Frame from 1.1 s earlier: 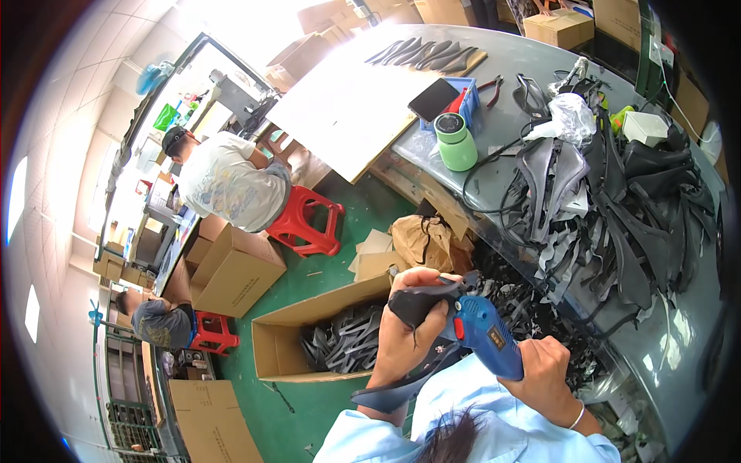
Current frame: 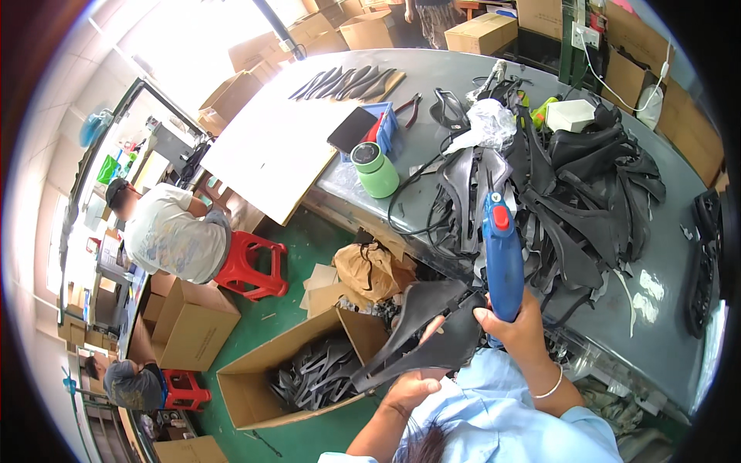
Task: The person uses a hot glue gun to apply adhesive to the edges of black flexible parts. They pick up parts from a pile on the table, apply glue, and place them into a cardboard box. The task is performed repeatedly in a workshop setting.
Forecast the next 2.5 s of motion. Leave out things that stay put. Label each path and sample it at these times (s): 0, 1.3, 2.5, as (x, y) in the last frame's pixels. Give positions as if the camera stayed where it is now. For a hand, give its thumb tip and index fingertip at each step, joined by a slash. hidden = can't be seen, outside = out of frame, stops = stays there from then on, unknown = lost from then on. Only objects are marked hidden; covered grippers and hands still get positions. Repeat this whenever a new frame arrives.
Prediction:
blue handheld power tool: (502, 257) (450, 346) (464, 332)
black flexible forked part: (426, 333) (320, 310) hidden
left hand: (438, 364)/(449, 325) (371, 327)/(370, 309) (438, 254)/(436, 251)
right hand: (475, 317)/(490, 301) (468, 371)/(487, 363) (467, 368)/(487, 352)

